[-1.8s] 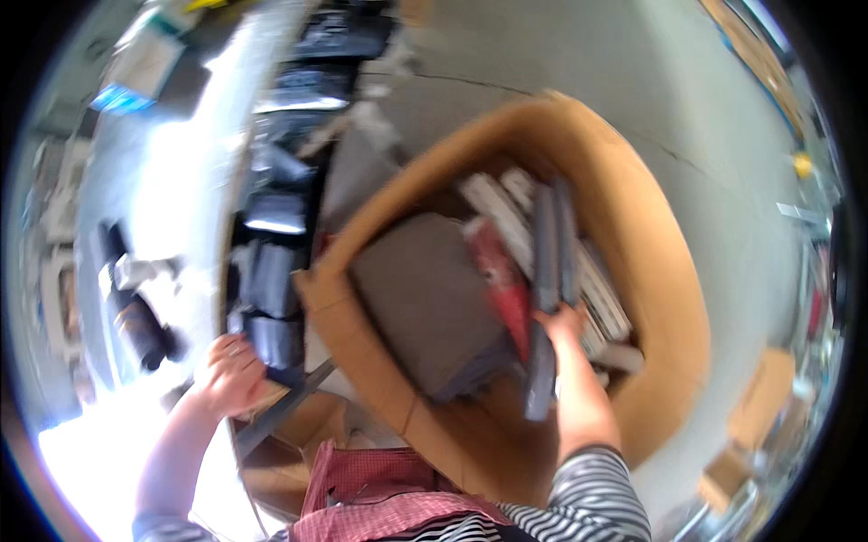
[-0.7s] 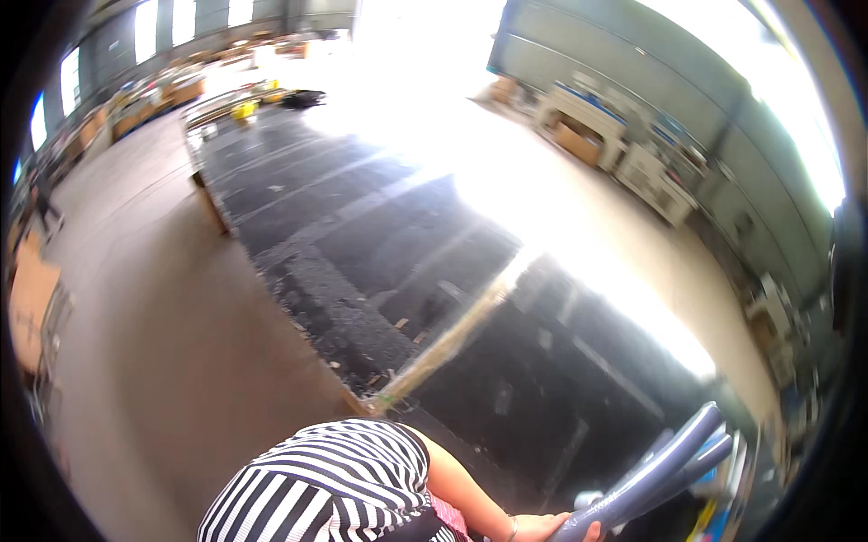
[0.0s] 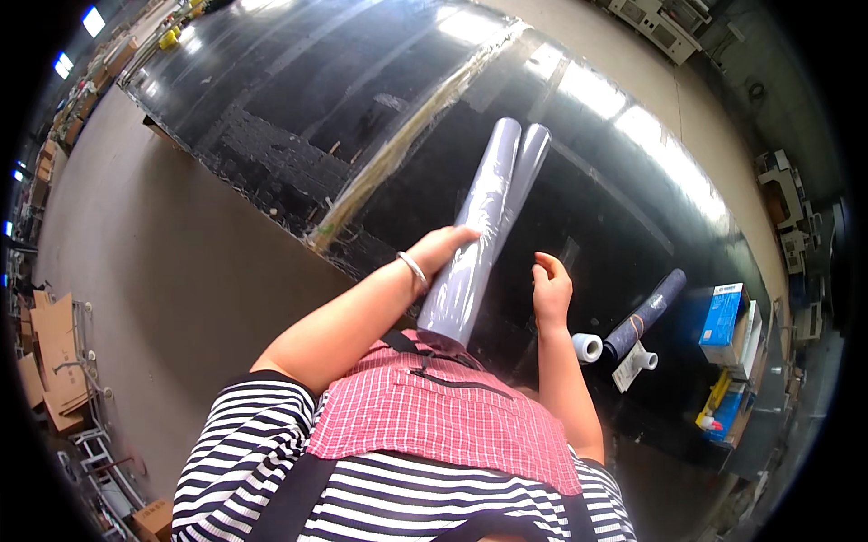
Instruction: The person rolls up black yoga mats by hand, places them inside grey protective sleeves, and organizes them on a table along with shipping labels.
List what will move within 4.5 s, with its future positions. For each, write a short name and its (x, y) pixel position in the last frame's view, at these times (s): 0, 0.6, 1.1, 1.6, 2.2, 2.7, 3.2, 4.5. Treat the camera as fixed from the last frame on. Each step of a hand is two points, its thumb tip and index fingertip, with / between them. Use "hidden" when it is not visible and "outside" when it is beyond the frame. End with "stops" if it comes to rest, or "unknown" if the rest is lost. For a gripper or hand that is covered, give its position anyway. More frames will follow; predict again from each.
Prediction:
grey rolled mat with black underside: (475, 230) (489, 232) (483, 261) (483, 287) (492, 294) (485, 289) (423, 186) (401, 185)
grey rolled mat with black underside: (507, 217) (471, 191) (471, 191) (471, 191) (471, 191) (471, 191) (471, 191) (466, 213)
left hand: (477, 234)/(479, 247) (479, 257)/(473, 238) (445, 181)/(454, 195) (456, 208)/(462, 210) (462, 203)/(467, 203) (449, 201)/(459, 197) (341, 274)/(341, 258) (406, 319)/(430, 281)
right hand: (537, 266)/(536, 256) (490, 288)/(480, 288) (508, 407)/(516, 371) (505, 434)/(531, 405) (507, 444)/(535, 414) (534, 446)/(553, 409) (549, 206)/(560, 185) (489, 264)/(451, 256)

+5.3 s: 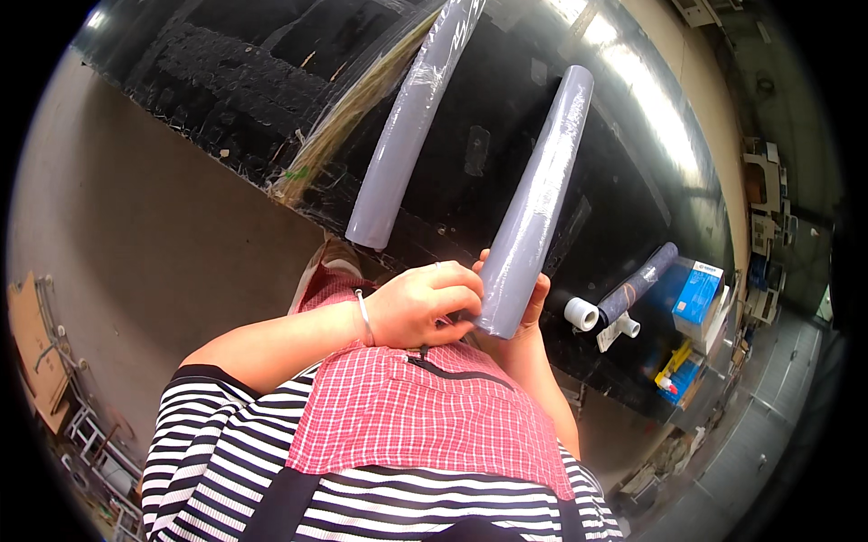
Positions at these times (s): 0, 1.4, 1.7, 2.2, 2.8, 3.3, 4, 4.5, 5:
grey rolled mat with black underside: (537, 206) (801, 383) (768, 383) (722, 353) (673, 388) (730, 443) (756, 318) (692, 177) (446, 115)
clear plastic sleeve: hidden hidden hidden hidden hidden hidden (747, 338) (586, 234) (481, 272)

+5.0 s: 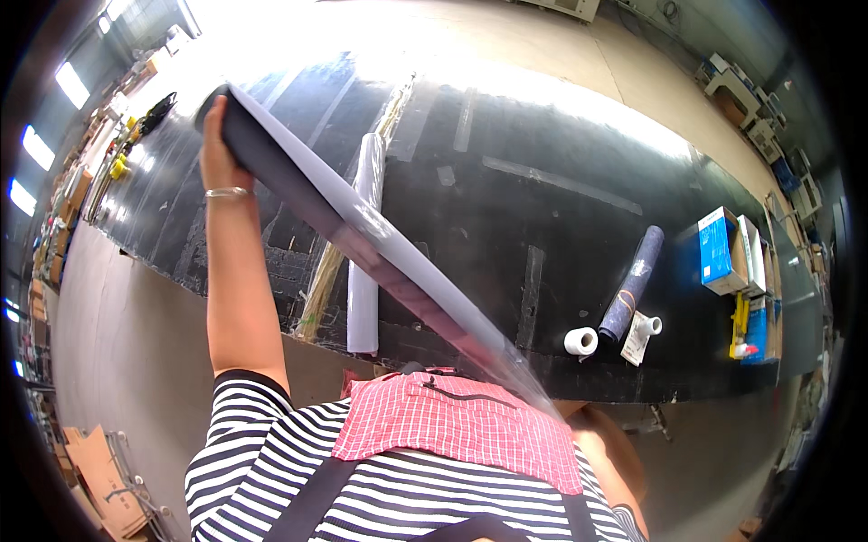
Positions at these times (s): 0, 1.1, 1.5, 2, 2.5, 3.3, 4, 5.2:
grey rolled mat with black underside: (365, 251) (365, 251) (365, 251) (365, 251) (365, 251) (363, 238) (330, 204) (50, 403)
grey rolled mat with black underside: (373, 251) (435, 222) (424, 225) (375, 358) stops
clear plastic sleeve: (495, 355) (553, 317) (503, 299) (507, 300) (497, 323) (490, 366) (483, 249) (425, 326)
left hand: (218, 99)/(231, 96) (438, 350)/(419, 318) (422, 341)/(440, 335) (423, 341)/(425, 318) (482, 326)/(489, 333) (386, 226)/(378, 229) (397, 281)/(360, 252) (271, 359)/(247, 285)
right hand: (570, 445)/(572, 443) (508, 334)/(507, 326) (460, 345)/(454, 335) (483, 346)/(481, 339) (479, 339)/(490, 299) (476, 386)/(480, 365) (450, 231)/(448, 173) (367, 327)/(283, 264)

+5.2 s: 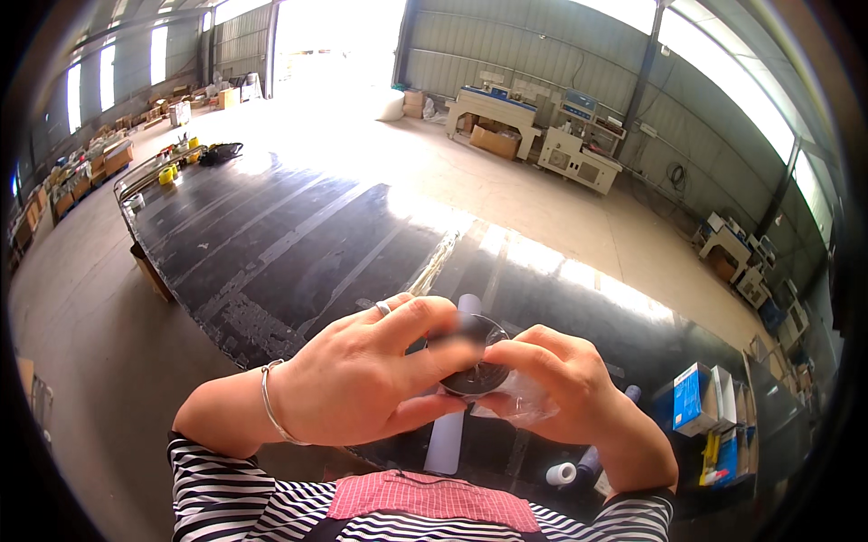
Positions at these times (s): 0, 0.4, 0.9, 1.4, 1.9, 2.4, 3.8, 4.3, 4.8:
grey rolled mat with black underside: (472, 363) (482, 363) (471, 402) (494, 406) (484, 394) (464, 365) (312, 294) (381, 349) (409, 364)
clear plastic sleeve: (522, 401) (526, 401) (520, 441) (553, 445) (529, 422) (512, 404) hidden hidden hidden
clear plastic sleeve: hidden hidden hidden hidden hidden (458, 366) (456, 481) (500, 500) (496, 470)
strip of clear plastic film: hidden hidden hidden hidden hidden hidden (320, 315) (382, 344) (413, 345)
left hand: (439, 406)/(472, 358) (452, 402)/(468, 364) (456, 449)/(450, 402) (473, 441)/(486, 404) (471, 427)/(462, 385) (442, 332)/(416, 335) (282, 177)/(279, 183) (421, 273)/(396, 252) (435, 388)/(441, 368)
right hand: (488, 401)/(487, 354) (496, 401)/(484, 362) (494, 434)/(489, 398) (517, 452)/(502, 391) (504, 428)/(512, 388) (491, 388)/(519, 371) outside outside (479, 481)/(494, 472)

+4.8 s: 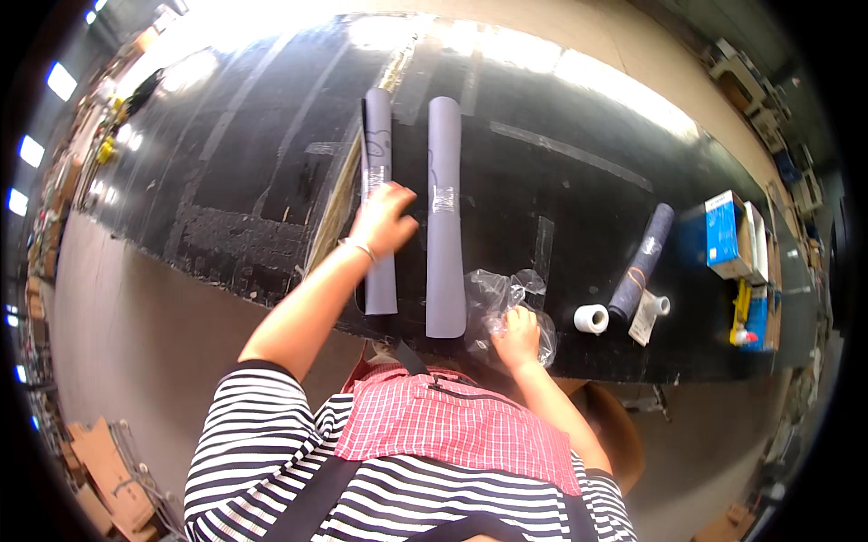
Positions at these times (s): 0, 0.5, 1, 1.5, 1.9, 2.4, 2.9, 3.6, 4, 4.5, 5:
grey rolled mat with black underside: (378, 201) (378, 201) (378, 201) (378, 201) (378, 201) (378, 201) (377, 203) (338, 233) (344, 233) (351, 237) (347, 243)
clear plastic sleeve: (509, 314) (479, 371) (412, 420) (377, 419) hidden hidden hidden hidden hidden hidden hidden
strip of clear plastic film: (378, 178) (378, 178) (378, 178) (378, 178) (378, 178) (378, 178) (369, 185) (329, 205) (329, 202) (341, 206) (271, 166)
left hand: (409, 228)/(410, 200) (474, 375)/(479, 349) (394, 424)/(397, 396) (377, 418)/(372, 414) (347, 295)/(348, 298) (379, 392)/(384, 395) (390, 232)/(360, 200) (312, 241)/(343, 248) (321, 240)/(342, 235) (322, 240)/(342, 233) (320, 253)/(301, 212)
right hand: (491, 332)/(507, 317) (482, 356)/(464, 356) (404, 412)/(394, 408) (409, 422)/(409, 411) (501, 416)/(482, 416) (474, 289)/(478, 266) (446, 251)/(466, 221) (355, 224)/(358, 219) (364, 208)/(366, 213) (363, 203)/(363, 208) (292, 132)/(285, 138)

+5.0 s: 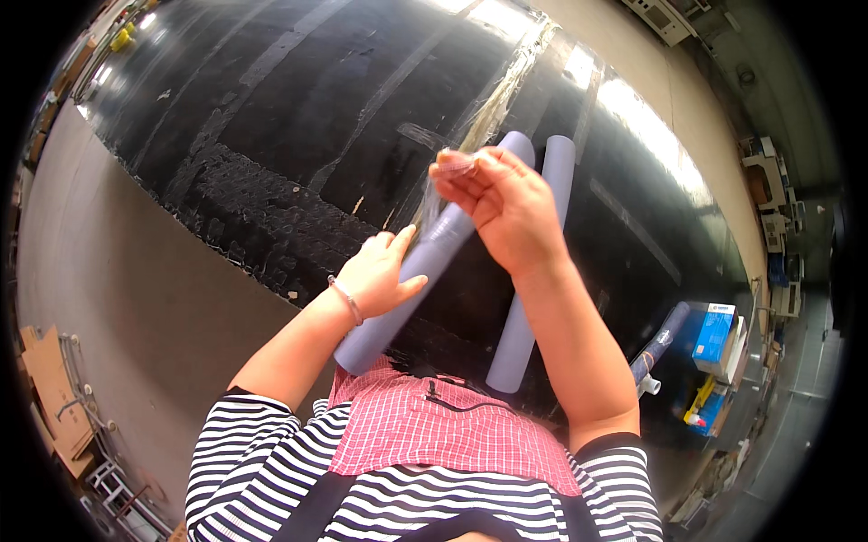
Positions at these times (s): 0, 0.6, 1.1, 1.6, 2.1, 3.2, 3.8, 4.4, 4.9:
grey rolled mat with black underside: (427, 257) (437, 257) (445, 264) (445, 264) (445, 264) (445, 264) (453, 241) (594, 114) (518, 269)
grey rolled mat with black underside: (542, 257) (542, 257) (542, 257) (542, 257) (542, 257) (542, 257) (553, 287) (646, 330) (648, 317)
strip of clear plastic film: (441, 187) (604, 75) (458, 289) (461, 385) (479, 419) hidden hidden hidden hidden
left hand: (420, 281)/(405, 220) (488, 208)/(468, 173) (476, 286)/(507, 253) (465, 362)/(472, 338) (474, 419)/(480, 391) (329, 354)/(329, 356) (449, 278)/(432, 245) (548, 114)/(585, 94) (502, 269)/(526, 244)

